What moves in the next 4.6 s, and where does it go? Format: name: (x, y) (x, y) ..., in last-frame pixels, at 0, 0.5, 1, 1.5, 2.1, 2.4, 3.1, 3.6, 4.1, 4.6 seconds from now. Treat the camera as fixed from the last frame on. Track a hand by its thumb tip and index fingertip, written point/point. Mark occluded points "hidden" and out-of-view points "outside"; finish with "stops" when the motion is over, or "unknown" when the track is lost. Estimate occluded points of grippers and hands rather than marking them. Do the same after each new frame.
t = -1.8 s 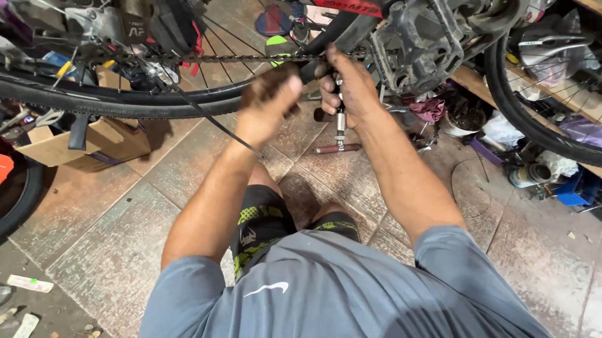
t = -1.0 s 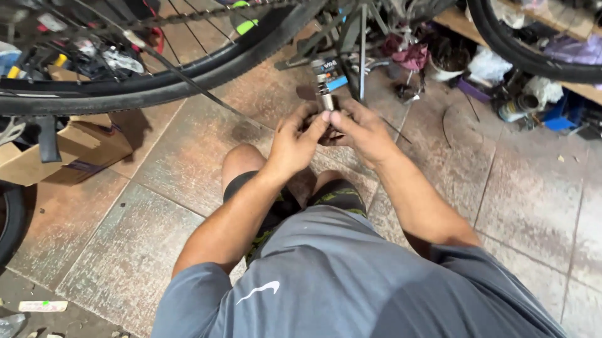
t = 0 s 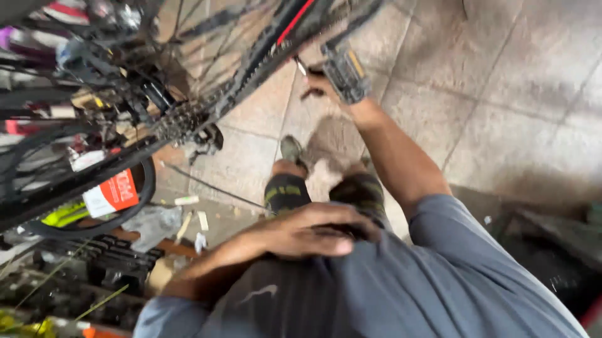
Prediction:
metal chain breaker tool with dark red handle: (303, 69) (304, 73) (310, 77) (313, 73) (313, 75) stops
bicycle chain: (259, 75) (259, 75) (289, 78) (292, 65) (293, 70) (291, 71) (292, 77) (296, 73) stops
left hand: (350, 243)/(375, 226) (321, 141)/(318, 133) (279, 83)/(276, 75) (301, 53)/(295, 38) (299, 52)/(295, 42) (297, 53)/(294, 43) (285, 61)/(284, 54) (282, 58)/(286, 52) (280, 59)/(288, 53) (276, 56)/(289, 52)
right hand: (302, 78)/(307, 76) (303, 81)/(309, 82) (310, 84)/(323, 94) (314, 81)/(321, 85) (314, 85)/(320, 85) (313, 85)/(330, 87) (319, 84)/(326, 81) (319, 83)/(320, 75) (321, 90)/(345, 66) (334, 82)/(326, 88)

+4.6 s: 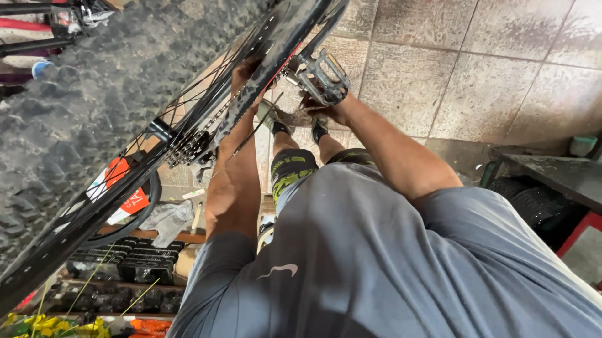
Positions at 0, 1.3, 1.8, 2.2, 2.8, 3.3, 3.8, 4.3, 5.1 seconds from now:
left hand: (252, 69)/(264, 61) (265, 83)/(259, 69) (267, 79)/(273, 59) (273, 74)/(278, 57) (274, 72)/(275, 57) (279, 73)/(275, 59) (259, 79)/(263, 62) (260, 92)/(289, 56) (251, 86)/(264, 57)
right hand: (311, 88)/(305, 93) (309, 83)/(299, 89) (311, 86)/(296, 95) (313, 85)/(296, 95) (312, 84)/(295, 96) (311, 86)/(294, 95) (309, 84)/(295, 93) (312, 102)/(309, 99) (309, 113)/(319, 105)

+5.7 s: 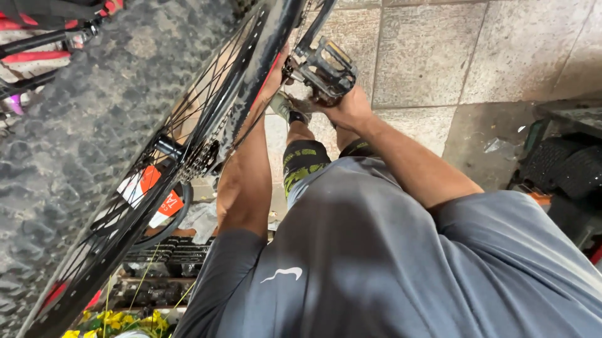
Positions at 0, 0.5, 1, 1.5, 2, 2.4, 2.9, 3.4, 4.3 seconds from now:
metal chain breaker tool with dark red handle: (297, 76) (294, 78) (290, 81) (287, 78) (288, 80) (286, 80) (285, 82) (284, 83) (286, 79)
bicycle chain: (285, 71) (281, 72) (277, 74) (275, 72) (276, 73) (273, 74) (272, 76) (273, 77) (276, 72)
left hand: (241, 50)/(262, 31) (277, 51)/(274, 32) (278, 50)/(272, 29) (275, 47)/(272, 37) (274, 49)/(274, 38) (274, 50)/(267, 40) (271, 53)/(276, 70) (274, 57)/(279, 73) (276, 53)/(280, 53)
right hand: (313, 100)/(326, 93) (311, 85)/(305, 93) (294, 93)/(304, 82) (294, 96)/(306, 80) (293, 95)/(307, 75) (292, 88)/(307, 67) (293, 99)/(311, 65) (302, 85)/(303, 92) (300, 87)/(301, 98)

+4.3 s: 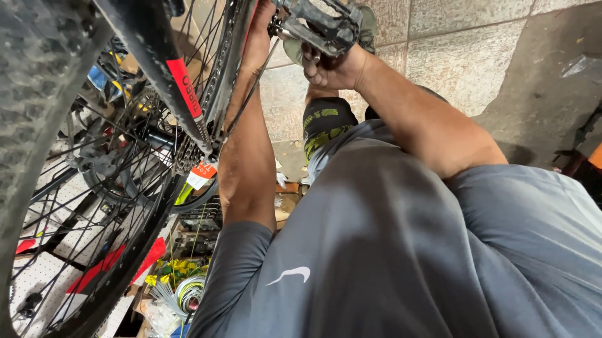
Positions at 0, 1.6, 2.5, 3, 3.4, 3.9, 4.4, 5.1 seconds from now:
metal chain breaker tool with dark red handle: (289, 34) (291, 37) (291, 25) (289, 26) (305, 26) (321, 44) (299, 35) (283, 26)
left hand: (271, 1)/(275, 1) outside/(284, 13) (241, 22)/(250, 2) (237, 15)/(238, 16) (265, 28)/(265, 21) (266, 32)/(261, 23) (268, 34)/(267, 28) (271, 36)/(277, 39)
right hand: (308, 41)/(310, 56) (315, 36)/(295, 62) (303, 7)/(304, 24) (289, 43)/(285, 11) (301, 37)/(311, 26) (317, 33)/(333, 40) (301, 45)/(304, 28) (285, 45)/(299, 53)

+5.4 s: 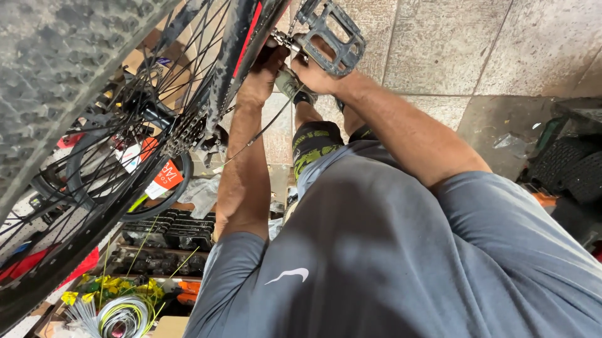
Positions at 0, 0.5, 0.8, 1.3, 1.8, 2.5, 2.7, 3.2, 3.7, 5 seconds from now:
left hand: (285, 50)/(286, 50) (270, 24)/(262, 19) (278, 29)/(270, 6) (289, 18)/(289, 15) (290, 18)/(294, 22) (289, 20)/(291, 14) (289, 21)/(292, 16) (291, 21)/(293, 26) (285, 18)/(289, 41) (280, 45)/(285, 53)
right hand: (291, 63)/(307, 64) (291, 72)/(301, 70) (292, 66)/(302, 62) (297, 68)/(303, 72) (327, 48)/(326, 53) (312, 73)/(326, 51) (314, 63)/(323, 80) (319, 70)/(308, 82) (332, 41)/(330, 41) (292, 43)/(294, 40)

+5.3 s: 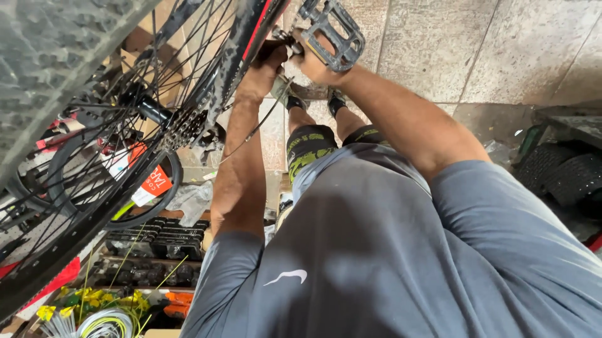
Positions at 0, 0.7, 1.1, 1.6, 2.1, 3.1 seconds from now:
metal chain breaker tool with dark red handle: (293, 44) (296, 44) (295, 42) (289, 35) (297, 42) (308, 59)
left hand: (285, 44)/(284, 58) (280, 35)/(287, 43) (281, 25)/(275, 32) (282, 37)/(287, 47) (282, 37)/(281, 57) (284, 52)/(272, 32)
right hand: (312, 62)/(299, 32) (293, 54)/(296, 29) (295, 53)/(294, 31) (294, 48)/(294, 25) (297, 49)/(297, 31) (295, 50)/(301, 45)

